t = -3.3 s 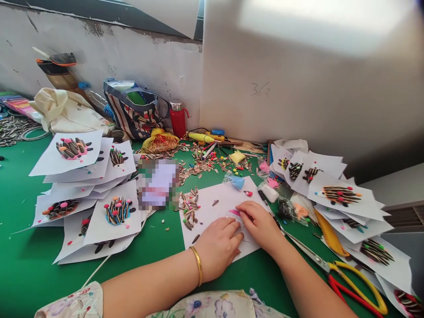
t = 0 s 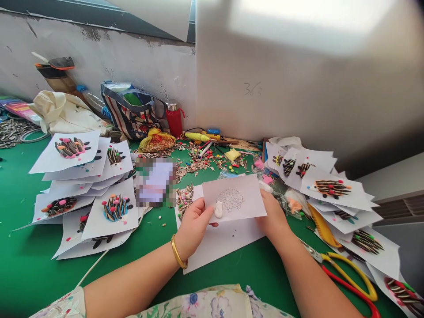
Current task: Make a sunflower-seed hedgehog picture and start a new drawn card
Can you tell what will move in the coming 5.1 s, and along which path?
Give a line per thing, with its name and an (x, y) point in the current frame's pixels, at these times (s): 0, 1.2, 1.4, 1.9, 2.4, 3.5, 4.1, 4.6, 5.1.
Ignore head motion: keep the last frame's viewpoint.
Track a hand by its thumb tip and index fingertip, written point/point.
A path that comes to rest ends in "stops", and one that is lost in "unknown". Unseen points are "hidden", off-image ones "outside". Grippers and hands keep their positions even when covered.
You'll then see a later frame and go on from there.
small white card with hedgehog outline: (234, 199) (233, 203) stops
left hand: (217, 206)/(218, 202) (221, 209)/(221, 211) (220, 208)/(220, 212) (220, 209)/(220, 209) (222, 212)/(221, 205) (222, 212)/(222, 204) (222, 211)/(222, 206) (224, 214)/(221, 207) (221, 210)/(221, 202)

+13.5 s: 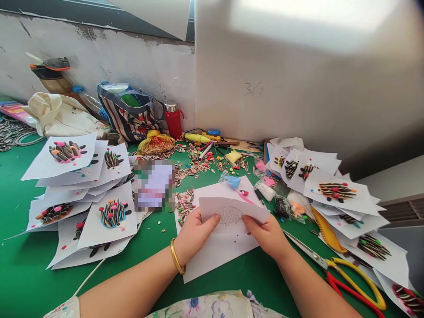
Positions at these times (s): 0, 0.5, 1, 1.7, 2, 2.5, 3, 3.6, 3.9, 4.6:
small white card with hedgehog outline: (233, 213) (233, 211) (233, 210) (232, 212) (236, 209) (236, 209) (239, 206) (239, 205) (237, 206) (239, 204)
left hand: (221, 214)/(221, 207) (222, 216)/(222, 208) (222, 215)/(221, 209) (224, 217)/(222, 209) (228, 223)/(226, 212) (225, 219)/(223, 213) (229, 225)/(225, 212) (224, 218)/(220, 222) (226, 222)/(221, 217) (222, 218)/(216, 225)
right hand: (243, 218)/(238, 215) (243, 218)/(239, 216) (244, 216)/(240, 215) (244, 218)/(238, 214) (247, 213)/(241, 212) (246, 215)/(240, 209) (247, 213)/(242, 211) stops

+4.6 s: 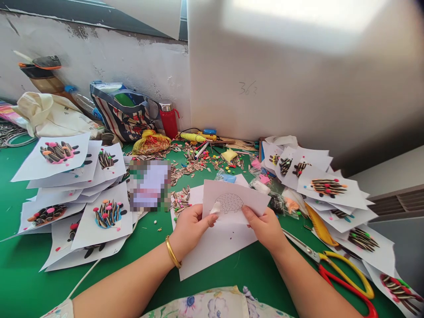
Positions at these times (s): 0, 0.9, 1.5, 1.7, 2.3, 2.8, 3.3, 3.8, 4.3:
small white card with hedgehog outline: (234, 201) (232, 205) (233, 202) (221, 194) (224, 197) (231, 214) stops
pink plastic sculpting tool: hidden hidden hidden hidden hidden (260, 191) (245, 216) (238, 217) (235, 213)
small lump of white clay: (215, 208) (212, 211) (217, 208) (204, 200) (214, 210) (222, 226) (220, 225) (222, 221) (222, 221)
left hand: (217, 216)/(212, 223) (219, 218)/(216, 213) (214, 210)/(213, 200) (199, 195)/(199, 194) (209, 210)/(212, 199) (216, 226)/(223, 220) (215, 235)/(221, 220) (216, 236)/(223, 222) (216, 237)/(224, 228)
right hand: (243, 208)/(240, 212) (240, 210)/(235, 210) (243, 207)/(239, 210) (261, 198)/(246, 197) (250, 204)/(250, 205) (266, 196)/(262, 195) (245, 220)/(237, 215) (236, 215)/(234, 219) (234, 208)/(232, 213)

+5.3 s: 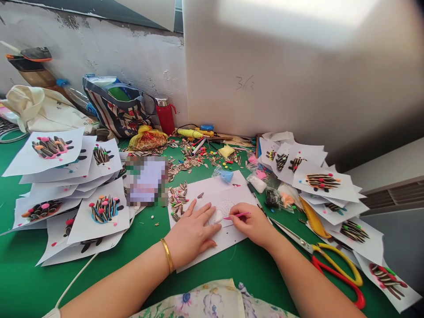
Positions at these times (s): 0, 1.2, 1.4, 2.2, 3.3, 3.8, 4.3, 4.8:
right hand: (233, 216)/(230, 220) (234, 217)/(233, 221) (235, 217)/(232, 220) (230, 215)/(226, 217) (225, 216)/(220, 220) (232, 215)/(227, 218) (231, 215)/(227, 217) (232, 211)/(229, 213)

